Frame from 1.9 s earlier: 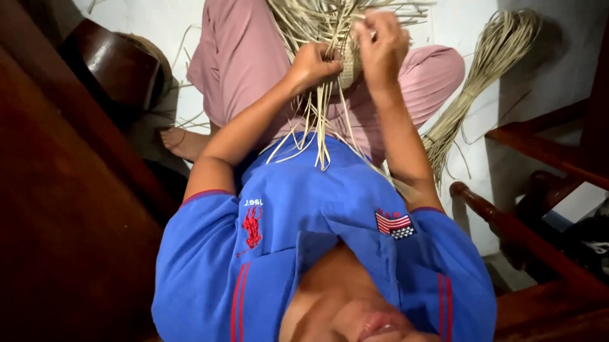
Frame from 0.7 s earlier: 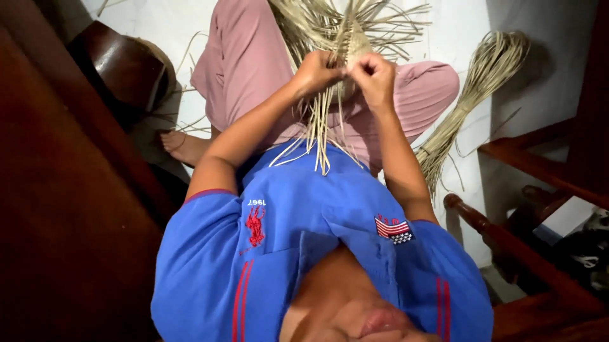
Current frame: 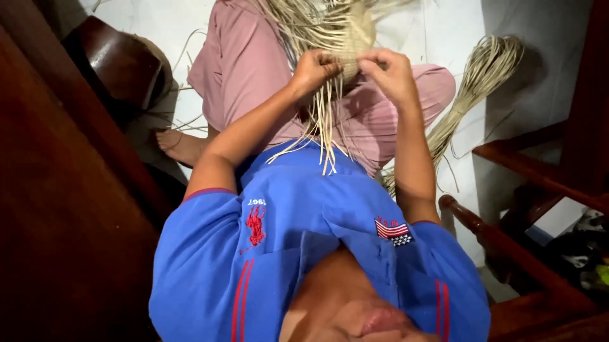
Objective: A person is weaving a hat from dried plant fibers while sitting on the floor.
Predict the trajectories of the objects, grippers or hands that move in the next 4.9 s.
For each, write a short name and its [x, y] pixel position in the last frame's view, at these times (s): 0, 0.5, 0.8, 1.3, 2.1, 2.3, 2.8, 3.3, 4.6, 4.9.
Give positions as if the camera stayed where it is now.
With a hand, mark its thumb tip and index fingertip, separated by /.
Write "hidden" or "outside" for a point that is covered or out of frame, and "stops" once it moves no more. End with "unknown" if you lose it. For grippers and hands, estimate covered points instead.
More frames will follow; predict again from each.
left hand: [339, 68]/[338, 66] [341, 66]/[339, 61] [341, 55]/[337, 39] [318, 38]/[314, 29] [328, 65]/[328, 61] [326, 68]/[326, 62] [325, 58]/[325, 61] [325, 59]/[328, 57] [331, 55]/[333, 54] [335, 62]/[337, 61]
right hand: [361, 65]/[360, 58] [347, 56]/[347, 53] [339, 65]/[337, 63] [344, 51]/[344, 46] [346, 59]/[333, 63] [339, 68]/[337, 72] [364, 62]/[356, 70] [334, 50]/[340, 51] [337, 54]/[337, 61] [338, 42]/[344, 40]

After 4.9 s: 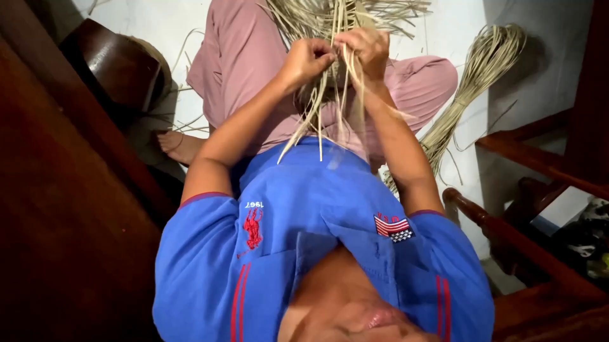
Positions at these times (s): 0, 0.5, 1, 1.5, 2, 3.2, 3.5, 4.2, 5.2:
partly woven straw hat: [343, 40] [344, 40] [345, 41] [345, 40] [351, 30] [345, 12] [343, 11] [343, 20] [349, 9]
left hand: [330, 59]/[333, 59] [333, 53]/[331, 58] [328, 55]/[329, 62] [338, 59]/[339, 55] [337, 49]/[337, 48] [345, 36]/[338, 37] [346, 38]/[339, 41] [349, 43]/[340, 50] [349, 39]/[342, 36]
right hand: [333, 39]/[339, 37] [335, 60]/[333, 62] [341, 67]/[338, 61] [344, 48]/[355, 55] [346, 46]/[355, 45] [351, 32]/[354, 29] [351, 29]/[349, 28] outside [353, 41]/[358, 33]

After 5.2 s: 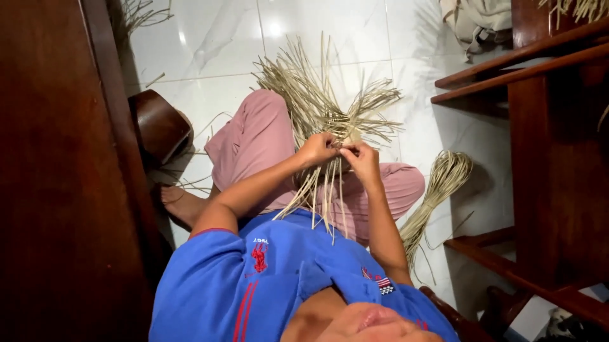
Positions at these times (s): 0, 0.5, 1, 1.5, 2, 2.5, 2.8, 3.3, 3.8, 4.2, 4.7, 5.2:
left hand: [338, 152]/[333, 150] [337, 153]/[331, 158] [336, 152]/[328, 157] [338, 158]/[332, 157] [344, 144]/[329, 149] [349, 150]/[336, 154] [340, 155]/[329, 157] [333, 153]/[326, 149] [334, 141]/[334, 149] [341, 149]/[341, 149] [341, 145]/[336, 146] [342, 142]/[344, 144]
right hand: [341, 154]/[344, 150] [343, 137]/[347, 132] [343, 153]/[344, 146] [340, 153]/[343, 149] [326, 162]/[335, 171] [307, 190]/[310, 188] [363, 206]/[362, 190] [340, 155]/[344, 150] [345, 156]/[348, 150] [349, 155]/[349, 147] [348, 155]/[349, 145] [354, 150]/[355, 144]

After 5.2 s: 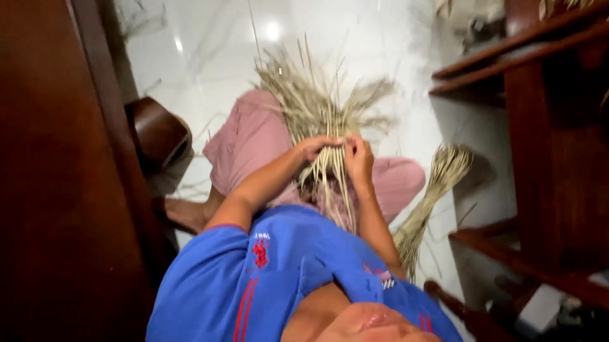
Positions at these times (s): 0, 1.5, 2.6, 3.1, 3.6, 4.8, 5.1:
partly woven straw hat: [335, 133] [343, 145] [334, 147] [334, 150] [330, 154] [323, 153] [320, 153]
left hand: [337, 140]/[340, 142] [337, 150]/[336, 134] [316, 163]/[314, 164] [317, 166]/[319, 166] [319, 169]/[319, 173] [312, 154]/[316, 153] [312, 154]/[316, 154]
right hand: [348, 146]/[349, 140] [321, 163]/[318, 164] [336, 165]/[326, 172] [327, 168]/[320, 169] [332, 172]/[335, 166] [320, 153]/[327, 152] [322, 151]/[326, 147]

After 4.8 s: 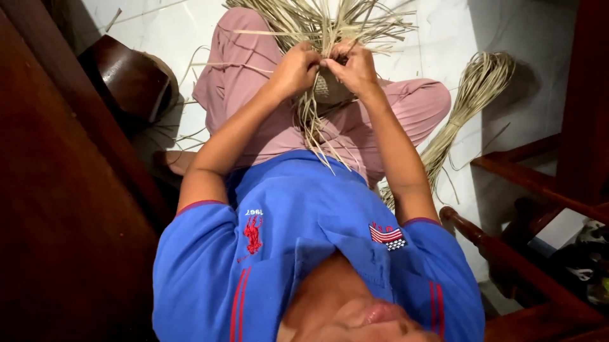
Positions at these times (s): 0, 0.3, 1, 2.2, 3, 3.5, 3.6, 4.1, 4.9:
partly woven straw hat: [327, 63] [324, 64] [334, 53] [342, 64] [337, 62] [336, 50] [336, 50] [336, 54] [336, 61]
left hand: [313, 66]/[319, 65] [313, 65]/[319, 64] [320, 70]/[324, 67] [325, 71]/[326, 67] [322, 67]/[324, 62] [321, 60]/[321, 60] [322, 63]/[324, 61] [323, 66]/[324, 65] [326, 68]/[326, 67]
right hand: [324, 64]/[333, 61] [326, 61]/[332, 53] [328, 53]/[327, 56] [344, 33]/[348, 32] [346, 27]/[352, 26] [327, 61]/[325, 67] [325, 64]/[324, 64] [326, 65]/[327, 65] [333, 64]/[343, 65]

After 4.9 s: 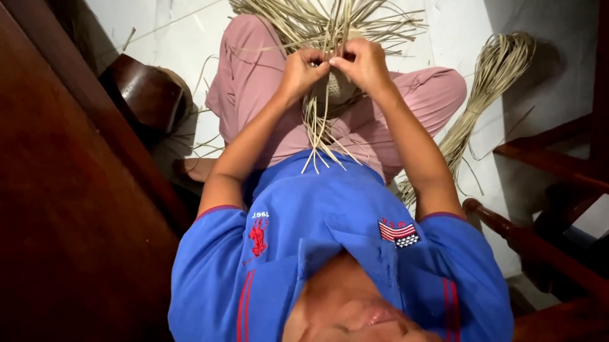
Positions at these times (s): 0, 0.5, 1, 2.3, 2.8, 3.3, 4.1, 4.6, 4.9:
partly woven straw hat: [337, 57] [337, 59] [340, 61] [342, 50] [346, 32] [354, 32] [353, 20] [356, 7] [352, 8]
left hand: [327, 66]/[328, 64] [329, 69]/[333, 61] [337, 71]/[336, 72] [338, 61]/[337, 65] [349, 56]/[344, 50] [355, 49]/[346, 40] [329, 43]/[324, 40] [352, 17]/[340, 19] [336, 34]/[333, 30]
right hand: [335, 60]/[345, 61] [335, 53]/[342, 51] [343, 52]/[347, 53] [343, 92]/[344, 96] [360, 54]/[359, 45] [356, 65]/[358, 59] [354, 49]/[368, 44] [370, 33]/[372, 38] [356, 36]/[353, 45]

